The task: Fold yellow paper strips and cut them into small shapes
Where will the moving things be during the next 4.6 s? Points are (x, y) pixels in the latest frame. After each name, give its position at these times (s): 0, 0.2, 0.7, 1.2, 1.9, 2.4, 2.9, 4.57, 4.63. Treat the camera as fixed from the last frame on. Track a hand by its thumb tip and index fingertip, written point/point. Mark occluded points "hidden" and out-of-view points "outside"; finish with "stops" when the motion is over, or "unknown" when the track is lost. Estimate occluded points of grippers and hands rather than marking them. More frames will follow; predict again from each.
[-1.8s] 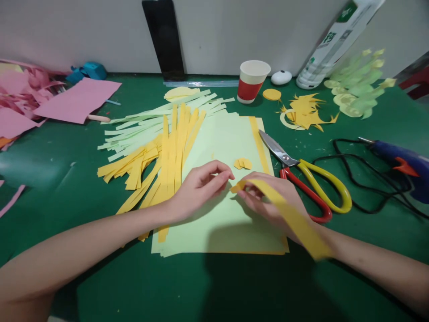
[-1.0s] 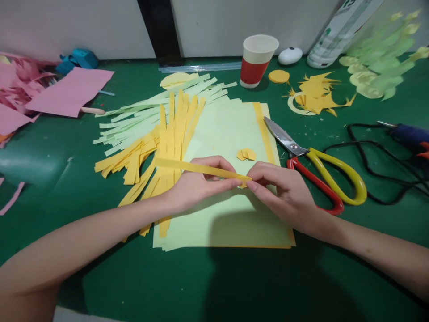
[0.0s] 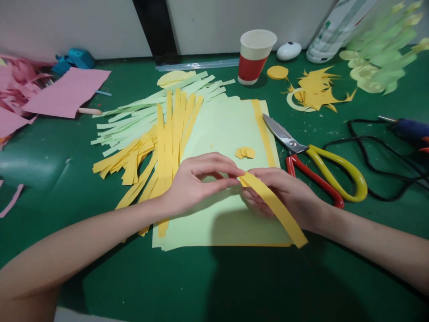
yellow paper strip: (265, 193) (262, 202) (278, 179) (276, 171) (258, 156) (255, 153) (261, 154) (251, 199) (252, 195)
left hand: (239, 184)/(248, 180) (239, 184)/(244, 187) (240, 179)/(237, 174) (239, 177)/(236, 198) (244, 189)/(234, 202) (242, 183)/(243, 189) (243, 186)/(242, 188) (236, 166)/(237, 182) (235, 164)/(239, 176)
right hand: (246, 182)/(258, 194) (243, 185)/(252, 198) (242, 179)/(248, 195) (241, 179)/(251, 200) (243, 184)/(248, 200) (245, 182)/(251, 195) (242, 180)/(252, 191) (254, 173)/(245, 183) (254, 172)/(247, 183)

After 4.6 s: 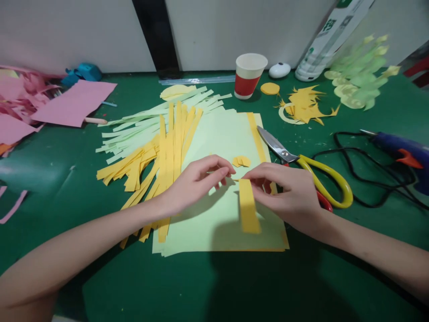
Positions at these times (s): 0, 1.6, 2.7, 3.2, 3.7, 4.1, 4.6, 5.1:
yellow paper strip: (247, 201) hidden (228, 116) (237, 139) (252, 166) (252, 171) (267, 156) hidden
left hand: (232, 173)/(235, 183) (296, 166)/(278, 177) (256, 144)/(244, 157) (274, 172)/(262, 182) (279, 188)/(307, 208) (276, 189)/(296, 199) (265, 177)/(284, 174) (271, 199)/(299, 207)
right hand: (249, 181)/(243, 190) (144, 245)/(148, 227) unknown

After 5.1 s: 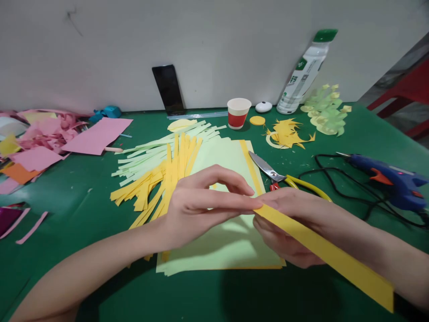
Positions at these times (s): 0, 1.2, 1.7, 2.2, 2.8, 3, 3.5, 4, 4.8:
yellow paper strip: (308, 239) (278, 189) (265, 204) (256, 204) (250, 189) (246, 187) (249, 194) (250, 200) (267, 205)
left hand: (248, 209)/(263, 213) (251, 205)/(247, 230) (248, 195)/(244, 227) (242, 182)/(235, 216) (255, 211)/(252, 201) (252, 193)/(248, 207) (254, 197)/(255, 200) (252, 203)/(253, 206) (245, 205)/(262, 210)
right hand: (247, 209)/(283, 231) (256, 197)/(253, 223) unknown

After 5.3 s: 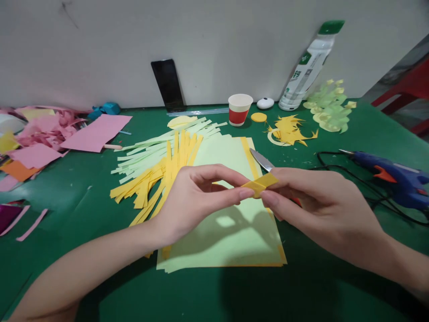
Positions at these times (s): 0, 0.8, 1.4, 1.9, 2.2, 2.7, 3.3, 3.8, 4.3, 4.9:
yellow paper strip: (259, 186) (261, 191) (256, 188) (255, 187) (258, 186) (258, 203) (259, 206) (259, 197) (263, 194) (263, 206)
left hand: (253, 193)/(252, 190) (261, 204)/(259, 196) (260, 201)/(260, 204) (260, 200)/(259, 203) (258, 197)/(256, 194) (259, 197)/(257, 204) (258, 205)/(254, 204) (248, 195)/(253, 195) (242, 172)/(257, 180) (259, 203)/(260, 208)
right hand: (258, 192)/(259, 211) (267, 196)/(277, 213) (267, 194)/(271, 210) (261, 194)/(272, 210) (261, 189)/(278, 209) (260, 203)/(278, 216) (257, 207)/(279, 217) (246, 206)/(248, 230) (251, 207)/(265, 244) (252, 215)/(271, 252)

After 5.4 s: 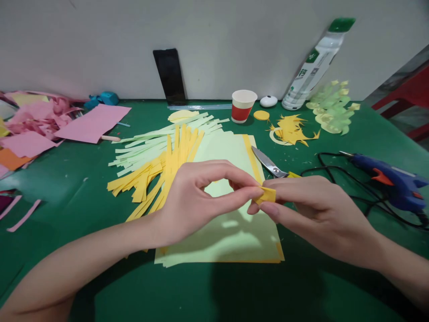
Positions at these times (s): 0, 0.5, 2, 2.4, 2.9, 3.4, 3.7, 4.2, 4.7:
yellow paper strip: (266, 195) (265, 204) (271, 198) (271, 196) (269, 196) (273, 198) (274, 198) stops
left hand: (263, 194)/(264, 201) (260, 203)/(252, 230) (264, 202)/(258, 211) (264, 200)/(259, 211) (260, 202)/(256, 211) (267, 207)/(253, 214) (274, 210)/(259, 216) (271, 200)/(266, 218) (268, 212)/(265, 220)
right hand: (251, 201)/(269, 228) (253, 211)/(265, 239) (267, 203)/(290, 225) (268, 197)/(259, 190) (268, 199)/(254, 191) (270, 198)/(254, 191) (271, 200)/(256, 192) (276, 200)/(257, 191) (281, 202)/(261, 191)

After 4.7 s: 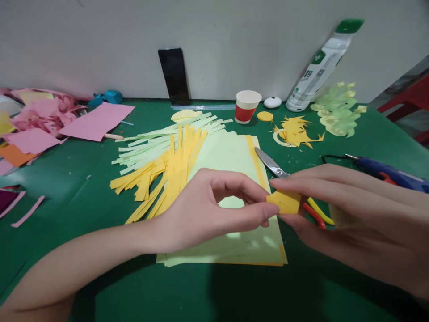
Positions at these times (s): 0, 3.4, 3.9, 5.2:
left hand: (276, 214)/(272, 222) (287, 217)/(282, 227) (279, 212)/(280, 233) (282, 224)/(269, 230)
right hand: (290, 204)/(269, 192) (300, 211)/(271, 198) unknown

